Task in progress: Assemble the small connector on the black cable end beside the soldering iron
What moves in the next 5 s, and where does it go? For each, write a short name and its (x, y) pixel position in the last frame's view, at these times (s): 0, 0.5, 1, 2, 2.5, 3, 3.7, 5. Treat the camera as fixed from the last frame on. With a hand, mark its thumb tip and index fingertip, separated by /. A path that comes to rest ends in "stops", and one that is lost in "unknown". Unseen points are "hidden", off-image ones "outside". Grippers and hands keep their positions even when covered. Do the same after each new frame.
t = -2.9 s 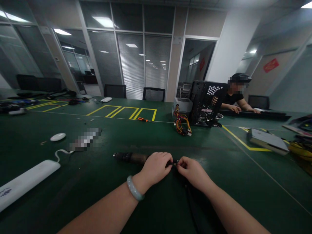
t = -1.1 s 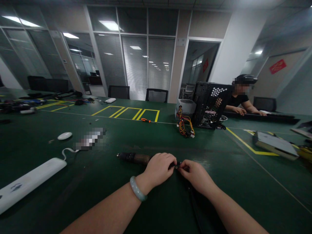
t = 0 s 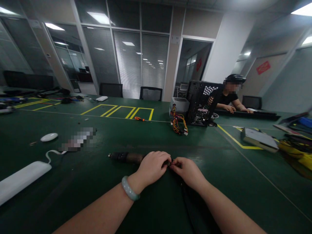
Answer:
black corded soldering-iron-like tool: (139, 159) (139, 159) (139, 159) (244, 161) (254, 164) (265, 167) (262, 165) (130, 162)
left hand: (166, 165)/(170, 163) (166, 167)/(169, 164) (164, 164)/(169, 158) (164, 161)/(168, 149) (163, 160)/(167, 149) (163, 159)/(168, 150) (163, 157)/(166, 149) (160, 150)/(162, 148)
right hand: (173, 166)/(172, 168) (172, 165)/(172, 167) (171, 163)/(166, 158) (269, 182)/(274, 186) unknown

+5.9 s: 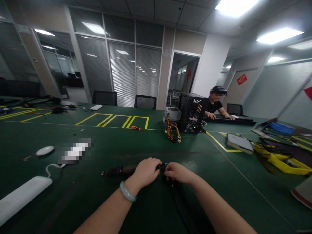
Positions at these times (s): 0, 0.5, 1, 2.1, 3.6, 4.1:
right hand: (166, 174)/(165, 177) (170, 173)/(169, 172) (171, 174)/(170, 173) (169, 169)/(168, 170) stops

